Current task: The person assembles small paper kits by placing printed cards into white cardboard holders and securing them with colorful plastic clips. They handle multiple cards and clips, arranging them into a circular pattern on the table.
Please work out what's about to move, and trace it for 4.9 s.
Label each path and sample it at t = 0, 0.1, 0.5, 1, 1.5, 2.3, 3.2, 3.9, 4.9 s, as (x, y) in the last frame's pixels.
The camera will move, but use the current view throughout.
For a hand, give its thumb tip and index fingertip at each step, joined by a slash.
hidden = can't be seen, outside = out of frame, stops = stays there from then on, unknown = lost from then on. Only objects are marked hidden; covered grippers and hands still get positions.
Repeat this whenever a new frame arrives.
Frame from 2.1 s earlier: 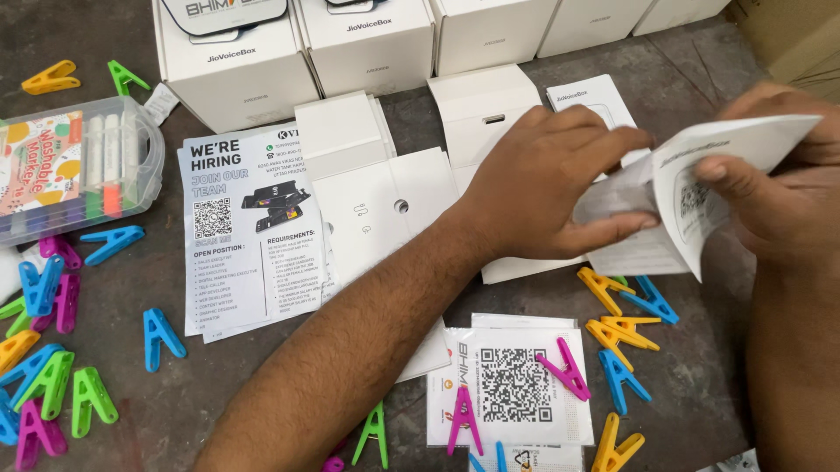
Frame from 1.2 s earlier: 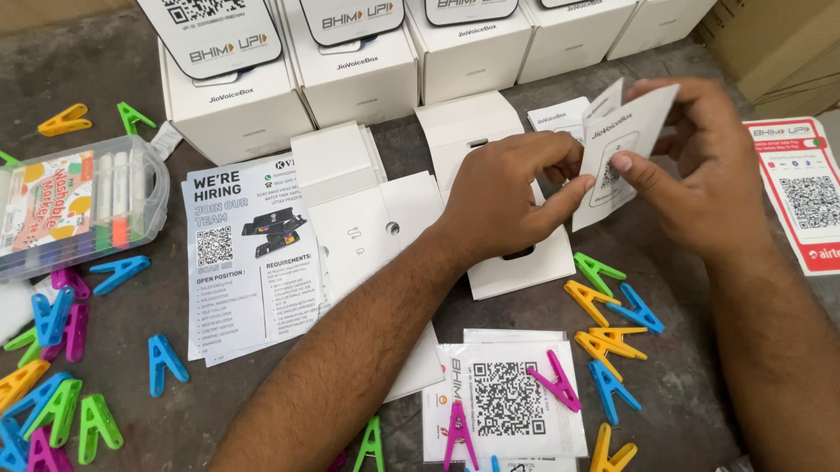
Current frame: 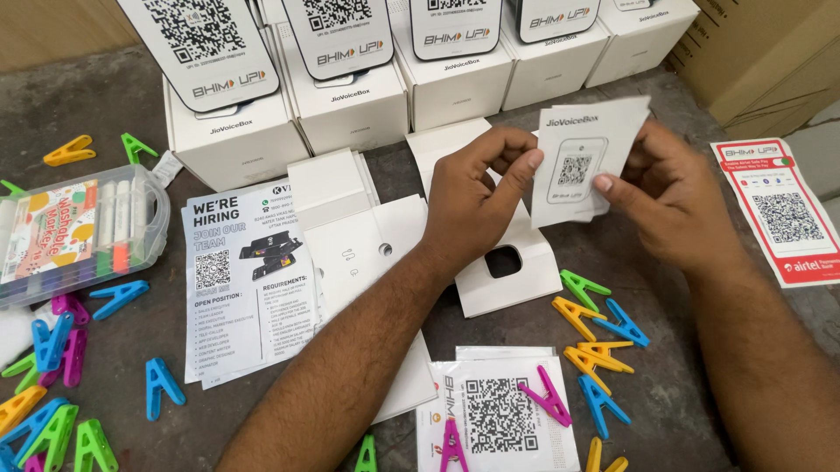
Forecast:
folded JioVoiceBox leaflet: (581, 160) (584, 174) (579, 182) (580, 187) (569, 135) (571, 164) (565, 170) stops
left hand: (536, 159)/(537, 155) (544, 166)/(540, 158) (567, 185)/(556, 149) (550, 179)/(547, 150) (522, 152)/(519, 119) (557, 229)/(547, 218) (556, 234)/(549, 207) (556, 236)/(547, 214) (526, 206)/(528, 201)
right hand: (603, 181)/(595, 139) (599, 179)/(588, 146) (600, 184)/(590, 151) (594, 174)/(598, 133) (622, 150)/(634, 119) (614, 184)/(619, 154) (596, 222)/(601, 178) (595, 216)/(605, 173) (503, 430)/(474, 347)

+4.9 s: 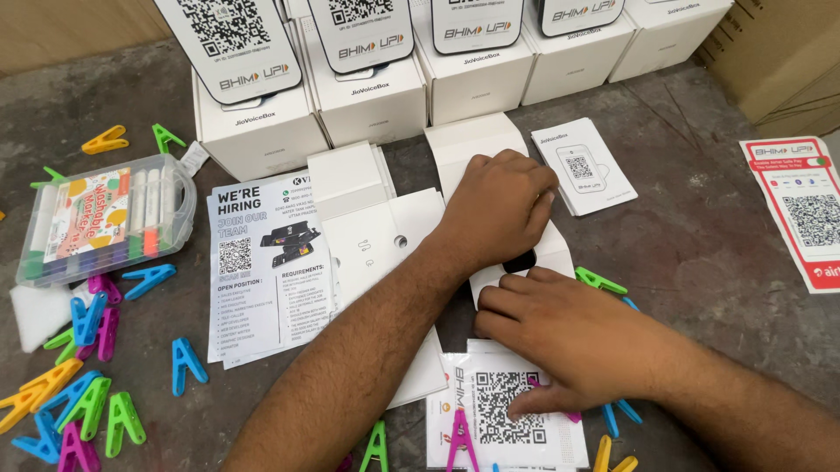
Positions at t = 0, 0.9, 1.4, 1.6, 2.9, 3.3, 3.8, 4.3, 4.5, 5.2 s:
white QR card in plastic sleeve: hidden hidden hidden (514, 467) (528, 471) outside (552, 465) (608, 320) (611, 185) (674, 74)
stack of sleeved white QR cards: (507, 406) (507, 406) (498, 418) (498, 413) (483, 432) stops
magenta plastic clip: (567, 412) (567, 412) (567, 412) (567, 412) (567, 412) (542, 354) (525, 297) stops
blue plastic clip: (618, 414) (618, 414) (618, 414) (618, 414) (618, 414) (586, 356) (600, 361) stops
left hand: (546, 197)/(548, 193) (542, 199)/(546, 191) (538, 199)/(544, 189) (538, 198)/(545, 190) (534, 189)/(539, 184) (535, 189)/(541, 185) (535, 190)/(541, 183) (563, 197)/(565, 198) (537, 179)/(575, 174) (554, 179)/(559, 96)
right hand: (515, 418)/(489, 336) (503, 437)/(462, 355) (449, 387)/(452, 356) (451, 381)/(454, 352) outside (619, 418)/(592, 404) outside (660, 297)/(677, 287) (686, 137)/(700, 136) (730, 130)/(742, 122)

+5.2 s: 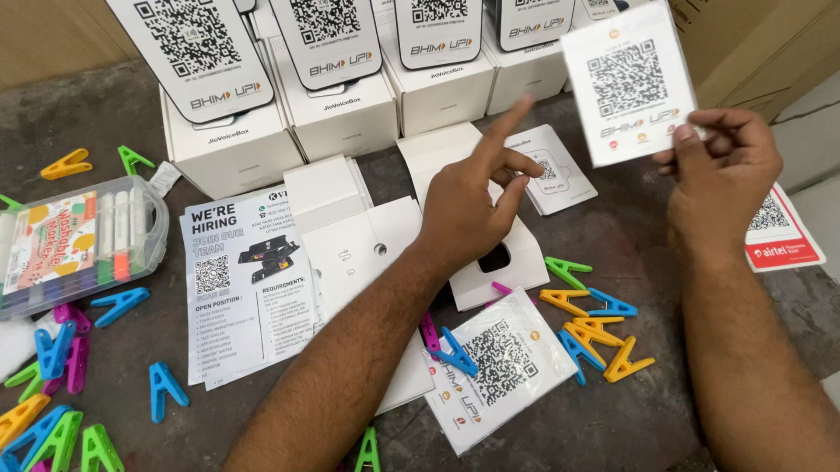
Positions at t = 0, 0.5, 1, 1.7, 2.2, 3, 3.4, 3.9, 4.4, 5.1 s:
white QR card in plastic sleeve: (627, 81) (621, 132) (613, 145) (610, 145) (610, 145) (610, 145) hidden hidden hidden hidden
stack of sleeved white QR cards: (496, 364) (496, 364) (496, 364) (513, 369) (583, 247) (625, 137) (615, 144) (609, 149) (612, 151) (501, 237)
left hand: (525, 183)/(525, 104) (528, 199)/(544, 171) (524, 188)/(537, 170) (517, 177)/(523, 166) (572, 221)/(565, 219) (525, 173)/(523, 163) (523, 173)/(522, 163) (520, 172)/(519, 163) (517, 170)/(517, 162) (370, 354)/(363, 313)
right hand: (681, 131)/(690, 124) (668, 158)/(684, 141) (661, 169)/(678, 151) (532, 299)/(558, 297) (665, 159)/(645, 172) (674, 145)/(687, 136) (648, 170)/(668, 146) (639, 174)/(662, 152) (645, 172)/(669, 155) (638, 166)/(661, 149)

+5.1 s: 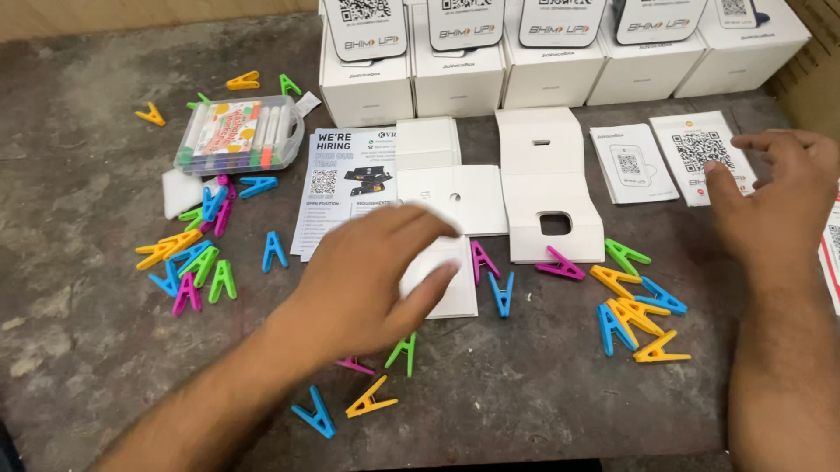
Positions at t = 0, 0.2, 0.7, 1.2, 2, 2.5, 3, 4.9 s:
clear plastic marker case: (239, 135) (239, 135) (239, 135) (194, 164) (329, 212) (547, 168) (776, 132) (479, 174)
red Airtel QR card: (831, 256) (831, 256) (831, 256) (831, 256) (831, 256) (831, 256) (831, 256) (768, 179)
blue plastic clip: (613, 329) (613, 329) (606, 311) (624, 336) stops
yellow plastic clip: (659, 350) (659, 350) (632, 347) hidden hidden hidden (683, 384) (683, 384)
green plastic clip: (625, 256) (625, 256) (612, 271) (623, 282) stops
blue plastic clip: (661, 298) (661, 298) (636, 290) (651, 299) (677, 314) stops
yellow plastic clip: (613, 279) (613, 279) (616, 282) (624, 292) (639, 310) stops
left hand: (445, 272)/(444, 241) (380, 429)/(359, 338) (383, 430)/(364, 350) (292, 252)/(241, 186) (271, 276)/(245, 255) (381, 282)/(340, 226) (388, 294)/(371, 245) (410, 309)/(414, 275)
right hand: (717, 176)/(745, 162) (672, 178)/(694, 156) (604, 288)/(617, 260) (576, 268)/(587, 257) (441, 301)/(487, 226) (577, 227)/(656, 164) outside (686, 194)/(780, 159)

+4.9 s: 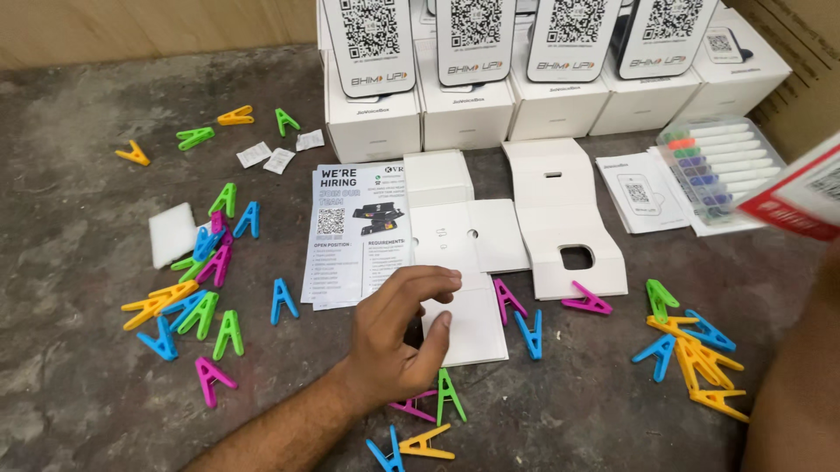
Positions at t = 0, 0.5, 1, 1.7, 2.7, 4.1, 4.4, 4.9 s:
red Airtel QR card: (803, 197) (449, 232) (341, 207) (354, 216) (343, 226) stops
green plastic clip: (449, 396) (449, 396) (449, 396) (449, 396) (449, 396) (446, 379) (404, 379) (393, 368)
magenta plastic clip: (415, 405) (415, 405) (415, 405) (415, 405) (415, 405) (351, 372) (355, 351) (348, 331)
left hand: (447, 315)/(454, 280) (430, 292)/(402, 238) (344, 246)/(298, 182) (360, 261)/(342, 211) (350, 261)/(355, 215) (325, 376)/(356, 353) (344, 357)/(338, 340) (336, 356)/(321, 336)
right hand: (722, 209)/(821, 177) (499, 284)/(554, 209) (490, 309)/(483, 235) (469, 341)/(440, 300) (463, 411)/(400, 387) (447, 399)/(441, 371) (422, 417)/(400, 382) (423, 381)/(390, 356)

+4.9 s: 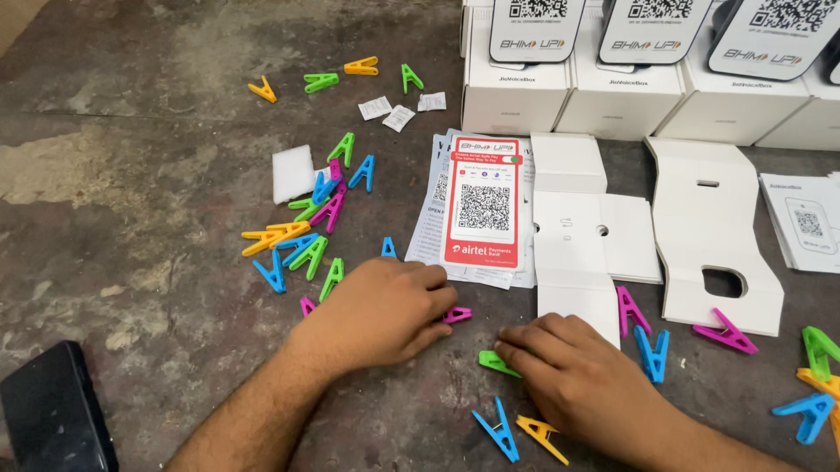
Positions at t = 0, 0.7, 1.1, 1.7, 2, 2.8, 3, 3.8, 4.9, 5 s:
green plastic clip: (499, 363) (485, 308) stops
magenta plastic clip: (455, 315) (450, 299) (451, 298) (451, 299) (456, 298) (445, 305) stops
yellow plastic clip: (541, 437) (541, 437) (541, 437) (522, 402) (498, 350) (488, 333) (488, 329) (487, 320) stops
left hand: (447, 338)/(434, 315) (445, 321)/(434, 300) (450, 315)/(438, 297) (455, 310)/(436, 294) (456, 318)/(438, 306) (444, 325)/(435, 301) (445, 327)/(437, 302) (449, 325)/(437, 302) (447, 319)/(436, 298) (446, 316)/(435, 295)
right hand: (529, 383)/(500, 350) (502, 340)/(499, 307) (499, 330)/(494, 298) (528, 425)/(524, 393) (489, 374)/(510, 342) (503, 361)/(513, 345) (503, 356)/(515, 344) (497, 351)/(509, 315) (488, 341)/(489, 286) (488, 343)/(490, 288)

